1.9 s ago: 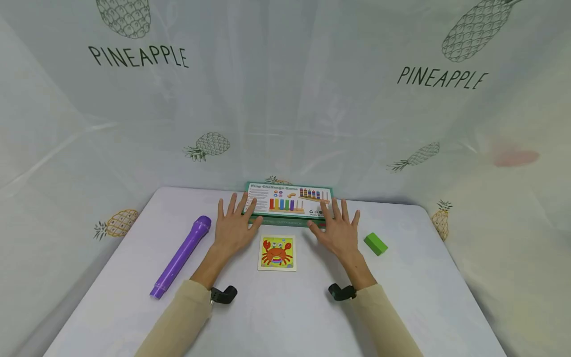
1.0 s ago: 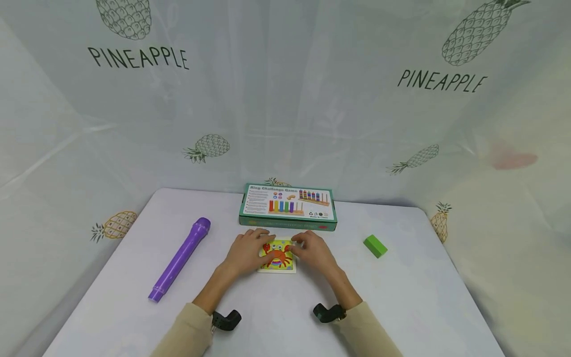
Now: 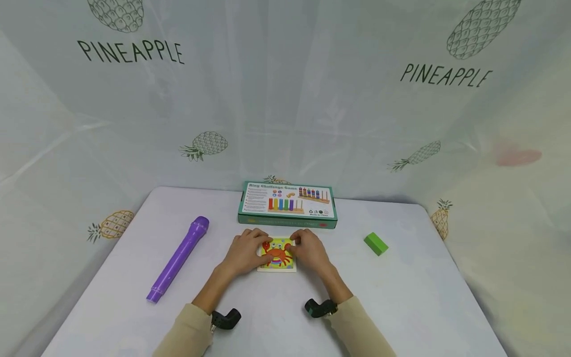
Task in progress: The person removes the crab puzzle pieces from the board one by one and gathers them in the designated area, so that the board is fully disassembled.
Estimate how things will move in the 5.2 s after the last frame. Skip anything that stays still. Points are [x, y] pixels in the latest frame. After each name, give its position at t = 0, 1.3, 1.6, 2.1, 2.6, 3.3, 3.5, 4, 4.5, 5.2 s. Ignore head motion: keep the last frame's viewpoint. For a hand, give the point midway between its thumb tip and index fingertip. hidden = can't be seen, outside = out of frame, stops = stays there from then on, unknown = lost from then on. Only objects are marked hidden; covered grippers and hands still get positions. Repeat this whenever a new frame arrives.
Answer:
puzzle piece with small red claw: [288, 245] [288, 245] [288, 246] [289, 245] [288, 245] [316, 244] [326, 245] [331, 243] stops
right hand: [290, 247] [290, 248] [289, 247] [291, 246] [291, 244] [322, 243] [331, 243] [337, 244] [335, 245] [332, 246]

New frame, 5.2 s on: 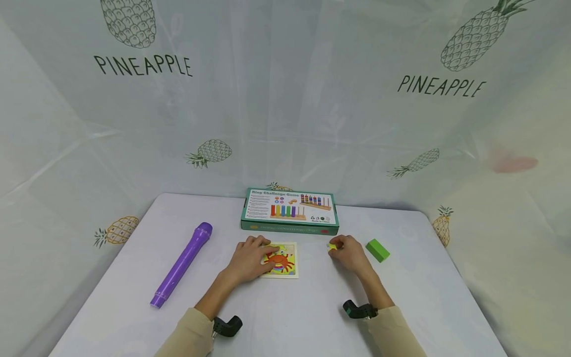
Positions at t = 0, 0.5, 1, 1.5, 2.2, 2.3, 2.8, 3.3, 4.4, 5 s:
right hand: [333, 252] [325, 250] [293, 255] [286, 257] stops

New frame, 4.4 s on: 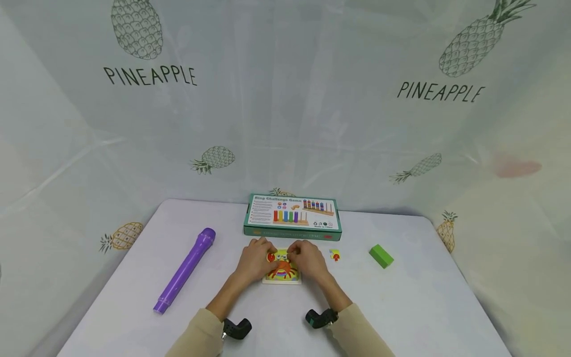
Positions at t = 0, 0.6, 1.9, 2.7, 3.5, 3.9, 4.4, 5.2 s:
yellow puzzle piece with crab eyes: [282, 255] [281, 255] [281, 255] [282, 254] [316, 251] stops
right hand: [289, 258] [289, 258] [286, 256] [287, 255] [323, 253] stops

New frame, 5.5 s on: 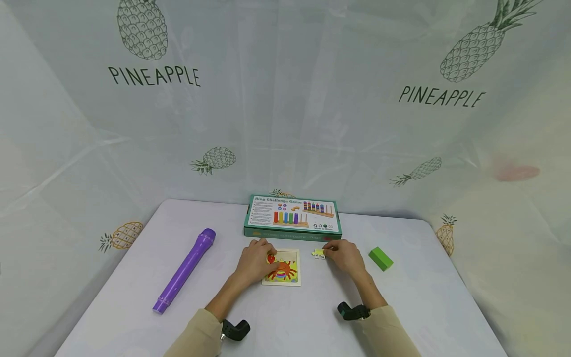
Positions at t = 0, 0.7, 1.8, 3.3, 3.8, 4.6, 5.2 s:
right hand: [326, 255] [325, 256] [326, 259] [282, 263] [276, 265] [277, 259] [276, 257]

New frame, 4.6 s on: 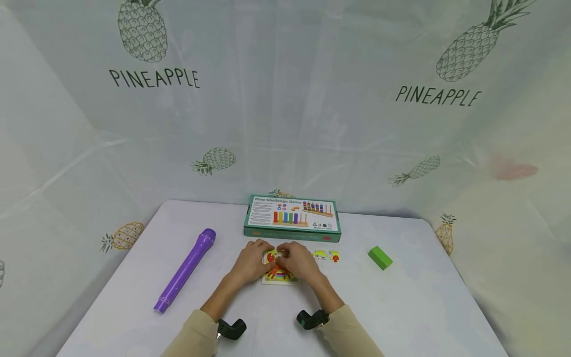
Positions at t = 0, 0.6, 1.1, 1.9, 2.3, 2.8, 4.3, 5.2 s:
puzzle piece with large red claw: [270, 257] [271, 256] [271, 255] [285, 254] [298, 252] [304, 255] stops
right hand: [277, 259] [276, 257] [276, 255] [290, 252] [304, 250] [310, 253] [307, 253] [295, 271]

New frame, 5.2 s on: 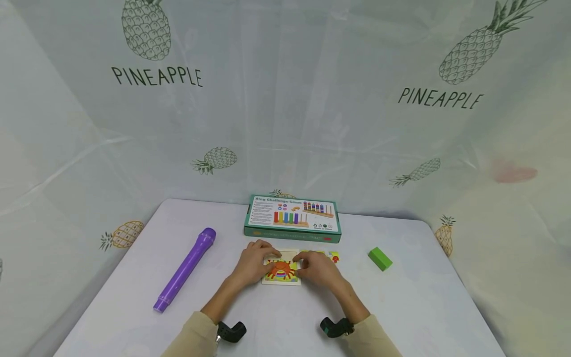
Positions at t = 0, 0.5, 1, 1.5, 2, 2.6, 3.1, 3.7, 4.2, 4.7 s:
puzzle piece with crab legs: [292, 268] [292, 268] [292, 268] [293, 267] [293, 267] [293, 267] [297, 264] [324, 265] [336, 270] hidden
right hand: [296, 271] [296, 272] [296, 271] [296, 271] [295, 271] [295, 267] [302, 263] [331, 265] [342, 272] unknown

